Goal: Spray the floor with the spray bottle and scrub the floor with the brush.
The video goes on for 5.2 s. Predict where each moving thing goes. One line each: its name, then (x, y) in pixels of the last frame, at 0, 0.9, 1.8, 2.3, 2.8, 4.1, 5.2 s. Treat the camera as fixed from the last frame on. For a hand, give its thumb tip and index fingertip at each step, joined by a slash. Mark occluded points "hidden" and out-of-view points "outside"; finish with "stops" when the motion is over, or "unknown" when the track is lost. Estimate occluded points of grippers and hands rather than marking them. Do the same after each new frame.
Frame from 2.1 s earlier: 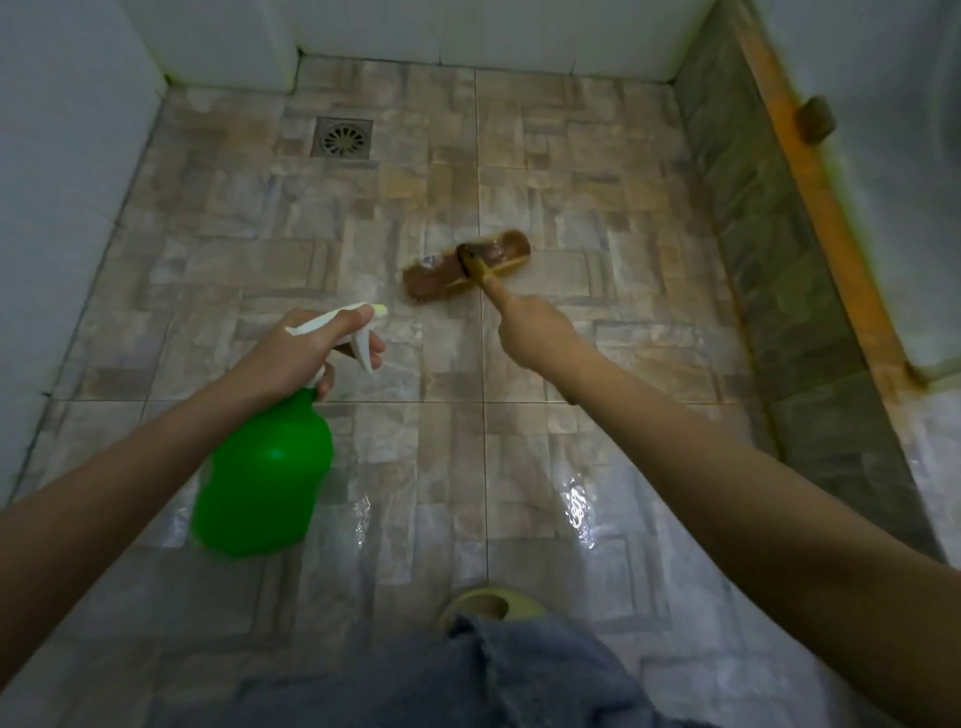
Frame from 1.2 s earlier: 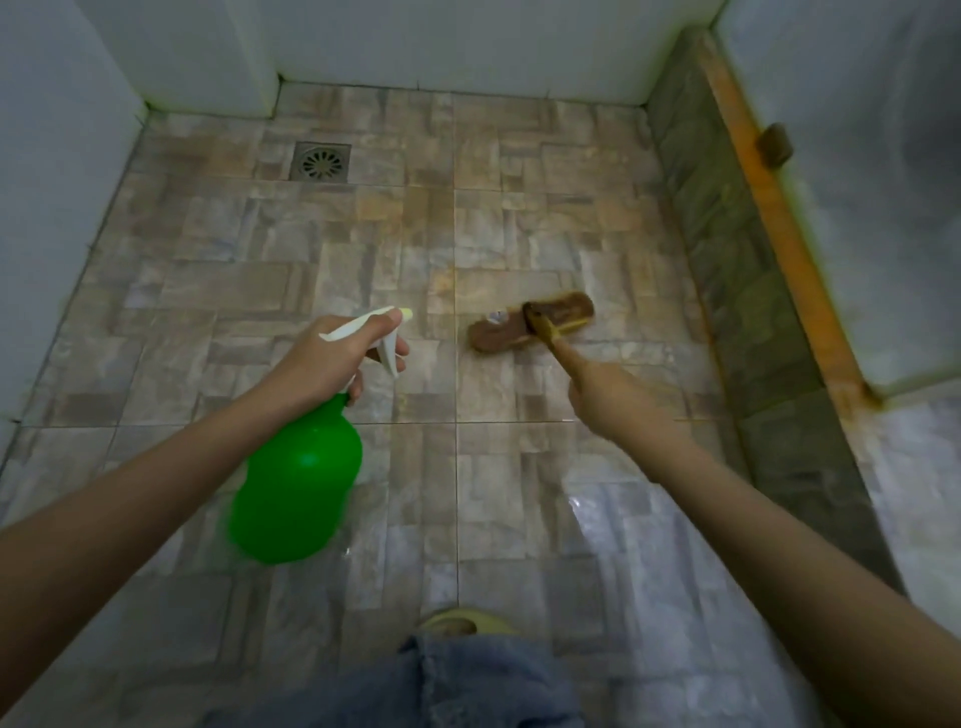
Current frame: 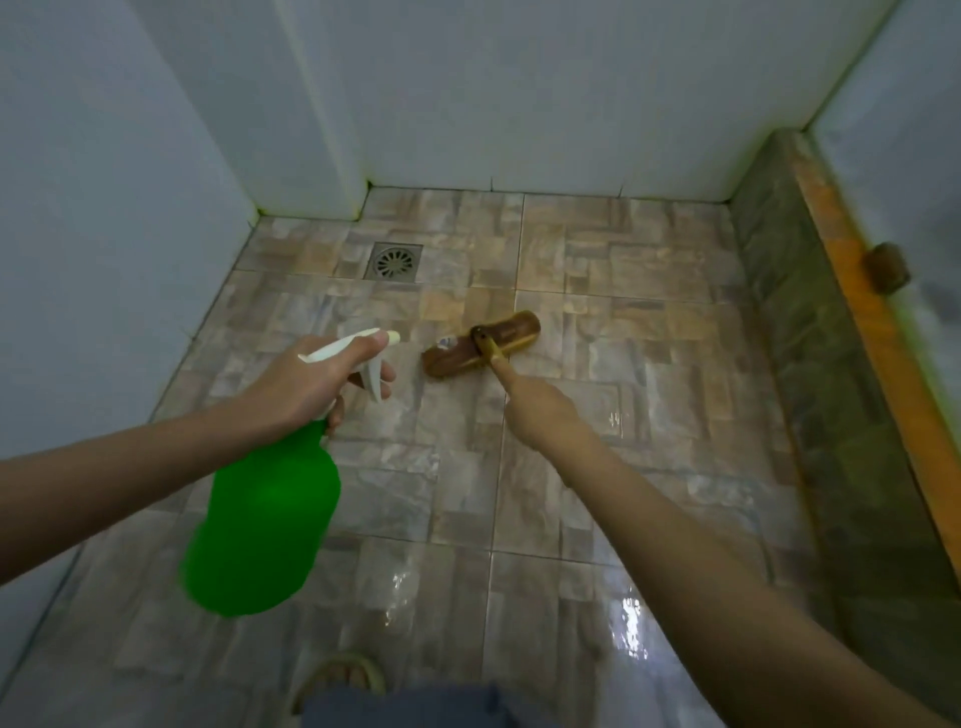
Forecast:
green spray bottle: (276, 491) (295, 453) (407, 452) (452, 465) (478, 433) (436, 362) (367, 370)
wooden scrub brush: (485, 345) (474, 275) (632, 329) (727, 434) (720, 349) (624, 291) (530, 313)
left hand: (382, 331)/(395, 367) (345, 316)/(363, 337) (479, 319)/(492, 340) (541, 342)/(546, 377) (555, 309)/(567, 338) (480, 258)/(496, 278) (408, 256)/(424, 282)
right hand: (521, 399)/(487, 342) (505, 318)/(472, 261) (665, 400)/(641, 323) (749, 537)/(749, 448) (743, 418)/(734, 352) (645, 370)/(633, 294) (566, 385)/(545, 313)

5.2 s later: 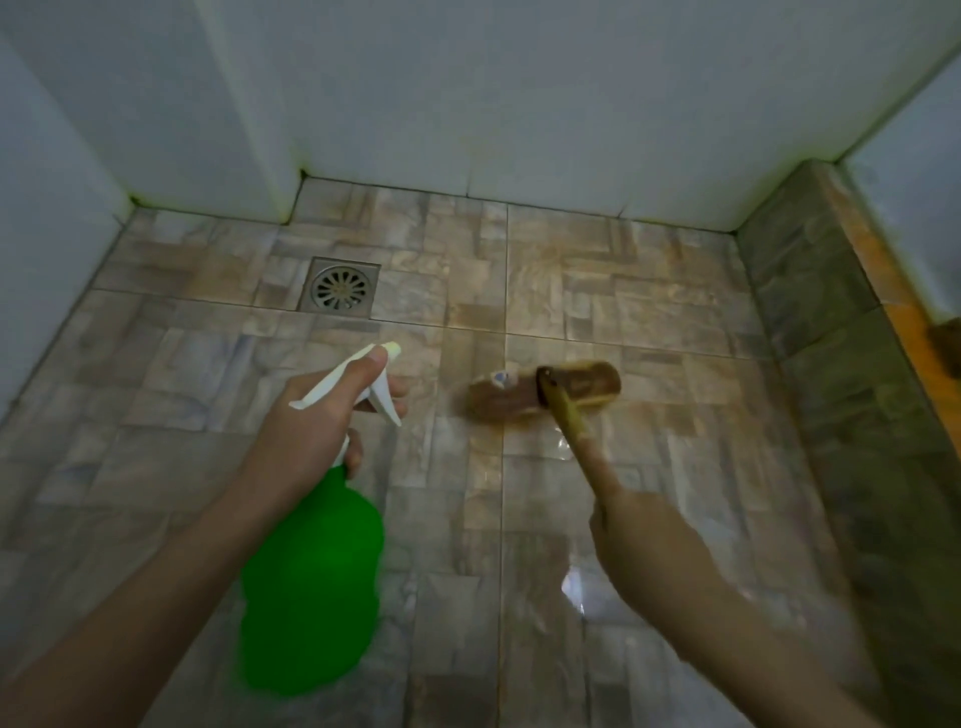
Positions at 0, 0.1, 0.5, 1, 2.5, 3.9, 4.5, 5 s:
green spray bottle: (318, 542) (302, 553) (286, 605) outside outside outside outside outside
wooden scrub brush: (550, 392) (535, 331) (527, 347) (591, 348) (509, 603) (87, 520) (128, 380) (220, 270)
left hand: (388, 332)/(411, 368) (369, 341)/(398, 364) (361, 373)/(394, 406) (448, 488)/(472, 515) (309, 704)/(355, 699) outside outside outside
right hand: (601, 496)/(576, 397) (579, 406)/(543, 312) (580, 445)/(552, 355) (630, 431)/(592, 346) outside/(562, 633) (192, 608)/(100, 501) (257, 465)/(171, 400) (341, 250)/(270, 243)

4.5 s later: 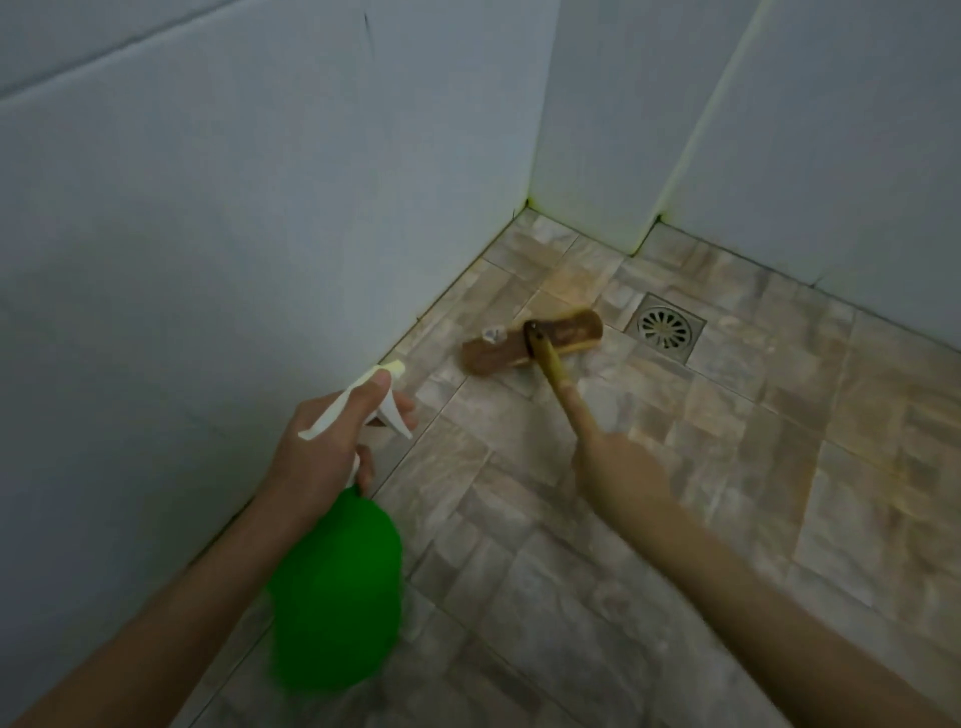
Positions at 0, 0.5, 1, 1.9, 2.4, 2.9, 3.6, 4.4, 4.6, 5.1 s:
green spray bottle: (341, 551) (397, 495) (424, 489) (460, 495) (538, 482) (616, 631) (532, 671) (506, 623) (492, 606) (523, 450)
wooden scrub brush: (538, 344) (605, 283) (601, 281) (648, 269) (817, 373) (947, 455) (904, 628) (766, 482) (780, 536) (752, 369)
left hand: (376, 369)/(413, 383) (439, 329)/(460, 361) (467, 323)/(489, 347) (564, 324)/(559, 358) (662, 345)/(641, 384) (835, 500)/(781, 551) (710, 502)/(689, 549) (670, 457)/(648, 488) (656, 447)/(625, 476) (637, 311)/(617, 344)
right hand: (590, 451)/(560, 372) (721, 305)/(657, 277) (722, 312)/(656, 279) (725, 324)/(676, 272) (898, 456)/(846, 375) outside/(953, 441) outside/(941, 632) (837, 602)/(777, 476) (883, 698)/(818, 563) (798, 463)/(762, 360)

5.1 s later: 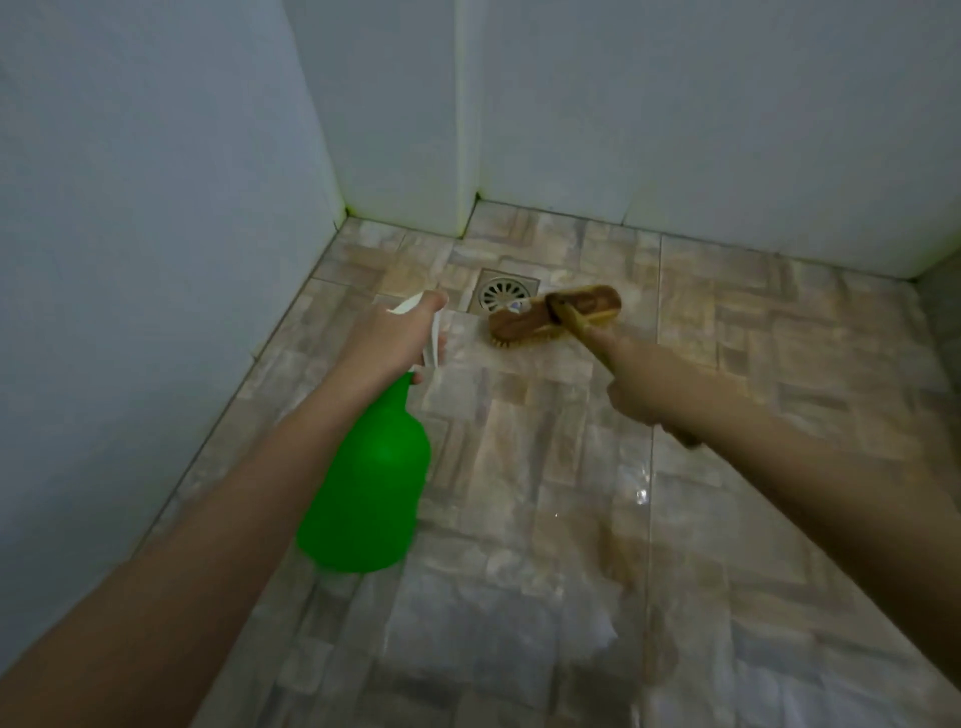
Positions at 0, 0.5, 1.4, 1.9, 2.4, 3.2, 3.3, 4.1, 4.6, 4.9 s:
green spray bottle: (377, 456) (403, 401) (416, 413) (395, 437) (329, 441) (254, 463) (252, 467) (322, 479) (318, 473) (329, 473)
wooden scrub brush: (562, 312) (569, 252) (637, 288) (626, 244) (499, 257) (397, 283) (467, 305) (524, 267) (540, 262) (533, 272)
left hand: (441, 289)/(442, 325) (459, 267)/(454, 294) (482, 266)/(474, 299) (445, 273)/(457, 302) (360, 268)/(377, 291) (254, 270)/(286, 304) (250, 276)/(282, 306) (354, 287)/(378, 317) (356, 282)/(379, 311) (361, 286)/(386, 318)
right hand: (622, 383)/(565, 301) (604, 318)/(574, 240) (694, 348)/(647, 287) (638, 311)/(633, 228) (535, 321)/(507, 249) (477, 324)/(427, 287) (555, 356)/(518, 314) (527, 298)/(531, 254) (553, 302)/(549, 251) (560, 310)/(544, 257)

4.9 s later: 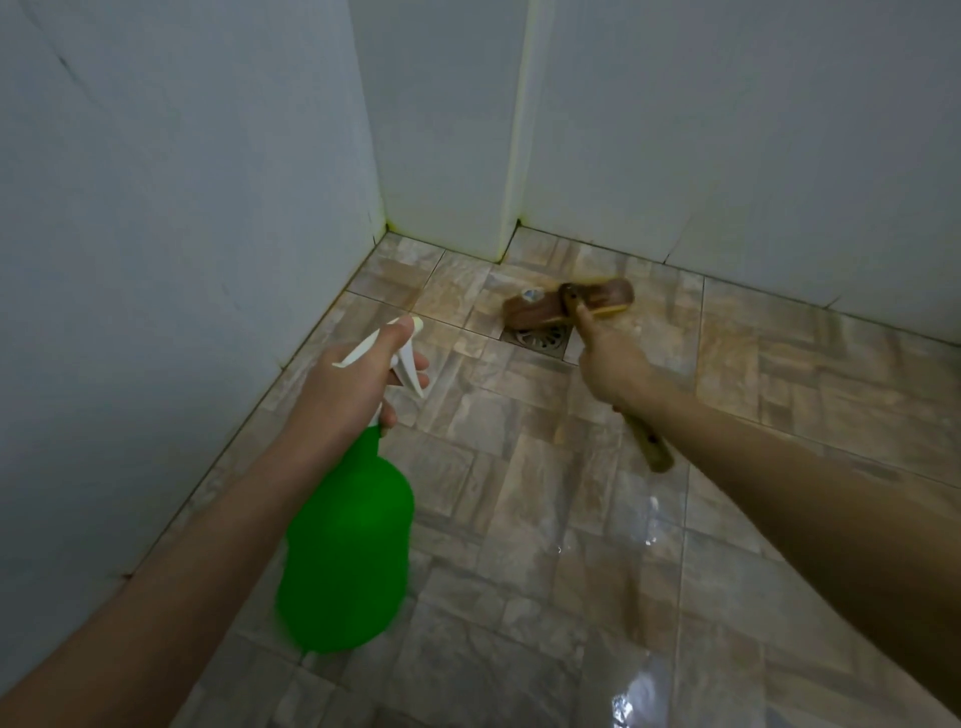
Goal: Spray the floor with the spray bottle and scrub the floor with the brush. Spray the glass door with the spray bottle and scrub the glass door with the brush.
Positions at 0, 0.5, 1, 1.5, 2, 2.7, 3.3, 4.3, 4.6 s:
green spray bottle: (353, 507) (352, 506) (363, 506) (348, 511) (365, 499) (374, 504) (381, 523) hidden hidden
wooden scrub brush: (574, 306) (587, 306) (605, 314) (610, 316) (602, 300) (580, 304) (612, 298) hidden hidden
left hand: (406, 313)/(428, 348) (407, 315)/(430, 347) (424, 312)/(441, 344) (408, 314)/(429, 349) (423, 303)/(443, 340) (434, 310)/(446, 337) (438, 320)/(459, 350) unknown
right hand: (599, 348)/(586, 293) (614, 348)/(598, 296) (631, 359)/(613, 306) (628, 365)/(616, 307) (610, 344)/(602, 285) (586, 344)/(582, 286) (625, 330)/(618, 279) unknown

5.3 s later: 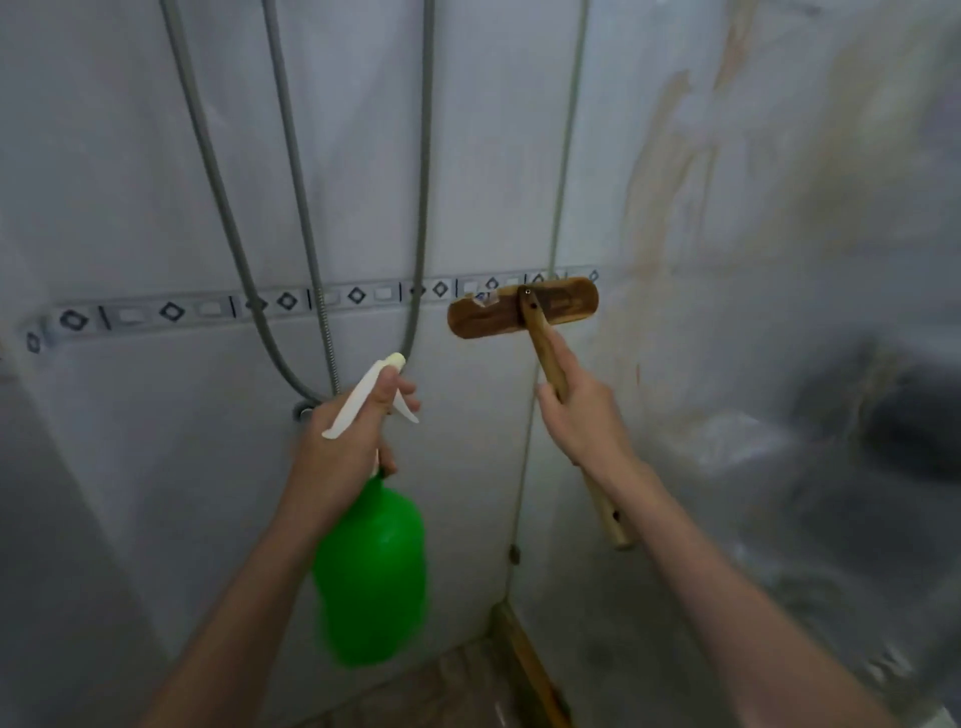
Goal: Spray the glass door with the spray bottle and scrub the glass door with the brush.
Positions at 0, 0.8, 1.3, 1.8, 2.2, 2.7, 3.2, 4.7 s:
green spray bottle: (369, 533) (523, 210) (591, 151) (630, 75) (682, 55) (776, 59) (688, 98) (554, 149)
wooden scrub brush: (532, 312) outside outside outside outside outside outside outside
left hand: (385, 367)/(418, 386) (548, 32)/(573, 82) outside/(641, 26) outside outside outside outside outside/(596, 16)
right hand: (545, 379)/(552, 317) outside outside outside outside outside outside outside

